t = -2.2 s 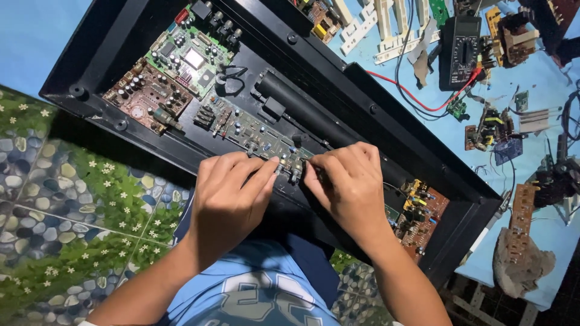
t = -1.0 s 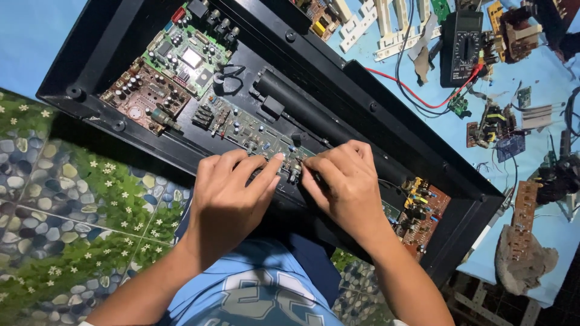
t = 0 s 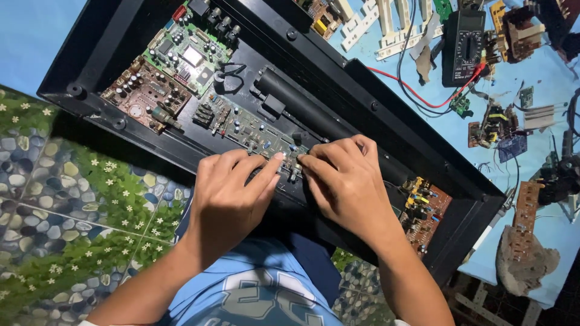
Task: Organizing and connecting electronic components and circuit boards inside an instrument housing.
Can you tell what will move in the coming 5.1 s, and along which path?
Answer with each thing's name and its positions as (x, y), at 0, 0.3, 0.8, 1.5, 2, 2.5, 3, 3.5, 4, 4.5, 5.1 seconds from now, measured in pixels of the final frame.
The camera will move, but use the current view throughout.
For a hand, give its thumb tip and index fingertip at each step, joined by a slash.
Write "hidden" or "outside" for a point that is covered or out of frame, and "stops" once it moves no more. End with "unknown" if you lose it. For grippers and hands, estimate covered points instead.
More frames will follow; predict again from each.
black plastic instrument housing: (272, 129) (272, 129) (272, 129) (272, 129) (272, 129) (272, 129) (272, 129) (272, 129) (311, 137) stops
thin black looped wire: (391, 184) (356, 164) (356, 164) (356, 164) (359, 140) (351, 127) (359, 138) stops
left hand: (275, 174)/(279, 156) (267, 176)/(274, 157) (239, 183)/(253, 176) (204, 209)/(218, 203) (232, 237)/(240, 226) (240, 240)/(252, 230) (234, 239)/(242, 234) (151, 167)/(155, 140) (159, 140)/(144, 98) (163, 143)/(155, 101) (168, 137)/(156, 96)
right hand: (305, 170)/(302, 158) (306, 171)/(306, 150) (358, 176)/(375, 145) (422, 218)/(445, 197) (409, 204)/(407, 193) (393, 193)/(398, 180) (457, 249)/(471, 237) (445, 254)/(456, 247) (436, 250)/(448, 244) (436, 249)/(448, 242) (433, 248)/(446, 240)

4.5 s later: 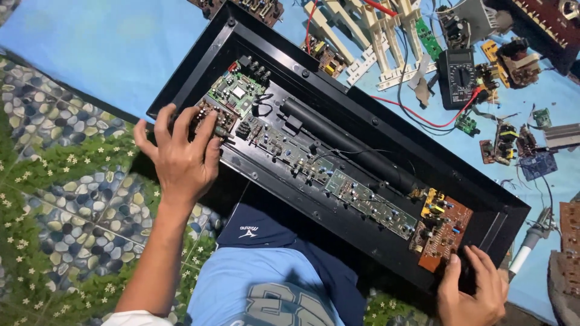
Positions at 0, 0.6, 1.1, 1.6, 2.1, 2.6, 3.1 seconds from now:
black plastic instrument housing: (331, 158) (329, 159) (327, 159) (304, 155) (302, 154) (306, 154) (311, 150)
left hand: (215, 137)/(213, 114) (219, 134)/(214, 111) (218, 139)/(214, 112) (227, 157)/(232, 134) (232, 154)/(234, 129) (217, 178)/(225, 153) (320, 242)/(320, 233)
right hand: (455, 255)/(467, 247) (453, 256)/(465, 247) (454, 256)/(466, 247) (479, 270)/(489, 261) (476, 270)/(484, 261) (490, 266)/(502, 255) (496, 148)/(501, 133)

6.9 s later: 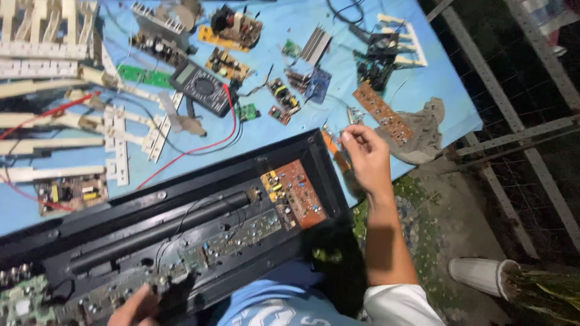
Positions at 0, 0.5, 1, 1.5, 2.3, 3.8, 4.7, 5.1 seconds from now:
short thin wire piece: (343, 134) (254, 265) (262, 267) (275, 267) (246, 284) (255, 279) (264, 274) (272, 273)
left hand: (151, 316)/(148, 287) (250, 281)/(250, 277) (254, 281)/(249, 282) (258, 286)/(256, 293) (250, 294)/(238, 300) (242, 292)/(247, 275) (245, 287)/(253, 274) (251, 289)/(261, 278)
right hand: (345, 134)/(341, 134) (258, 259)/(257, 258) (275, 258)/(275, 255) (291, 253)/(288, 253) (254, 275)/(251, 273) (261, 285)/(261, 280) (273, 270)/(271, 271) (279, 266)/(277, 266)

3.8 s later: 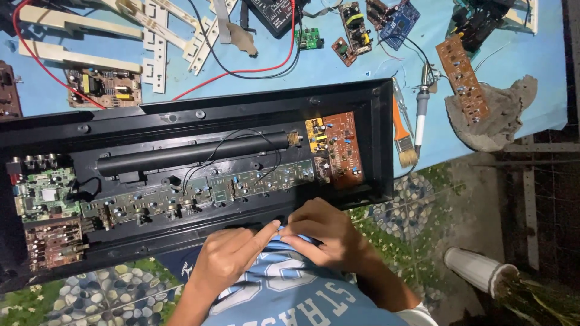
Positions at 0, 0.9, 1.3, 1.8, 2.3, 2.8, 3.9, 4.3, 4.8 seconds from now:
short thin wire piece: (280, 229) (292, 227) (300, 228) (301, 237) (256, 209) (284, 206) stops
left hand: (263, 236)/(273, 222) (267, 233)/(280, 224) (273, 236)/(286, 229) (284, 255)/(291, 241) (233, 218)/(242, 210) (281, 209)/(291, 203) (277, 209)/(271, 218) (277, 213)/(276, 206) (279, 215)/(279, 210)
right hand: (286, 237)/(287, 232) (304, 227)/(302, 226) (312, 225)/(310, 224) (312, 227)/(309, 228) (336, 195)/(335, 193) (292, 214)/(291, 216) (288, 207)/(293, 204) (288, 212)/(287, 203) (285, 216)/(285, 209)

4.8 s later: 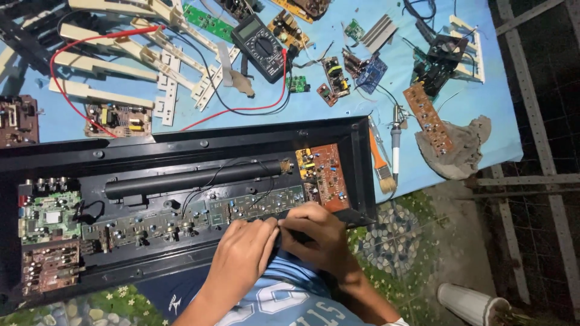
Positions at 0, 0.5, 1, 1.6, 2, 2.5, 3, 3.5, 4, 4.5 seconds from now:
short thin wire piece: (278, 224) (278, 233) (282, 251) (283, 259) hidden hidden hidden (282, 222) (286, 211) (285, 212)
left hand: (275, 233)/(275, 228) (274, 244)/(267, 256) (280, 261)/(278, 264) (271, 270)/(273, 281) (279, 283)/(281, 293) (279, 295)/(280, 304) (222, 310)/(237, 317) (262, 217)/(280, 223) (266, 214)/(276, 234) (270, 220)/(276, 243)
right hand: (281, 230)/(281, 224) (278, 238)/(281, 233) (284, 250)/(287, 252) (280, 253)/(289, 258) (282, 262)/(294, 262) (268, 288)/(290, 283) (302, 278)/(300, 284) (289, 240)/(290, 225) (299, 211)/(295, 203) (293, 213)/(293, 211)

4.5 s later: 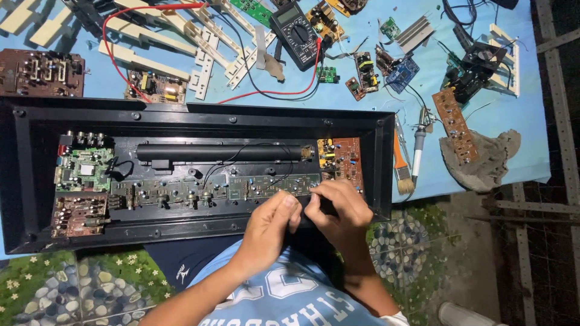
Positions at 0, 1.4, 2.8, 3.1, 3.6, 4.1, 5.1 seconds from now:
short thin wire piece: (305, 194) (327, 186) (297, 210) (297, 217) (302, 214) (350, 160) (339, 164)
left hand: (290, 199)/(293, 223) (276, 205)/(287, 200) (289, 218)/(290, 228) (290, 220)/(293, 224) (290, 220)/(289, 224) (241, 210)/(243, 217) (220, 202)/(220, 208)
right hand: (313, 195)/(314, 192) (369, 178)/(364, 174) (302, 218)/(304, 205) (302, 223)/(301, 216) (312, 214)/(314, 210) (352, 167)/(349, 165) (347, 169)/(342, 166)

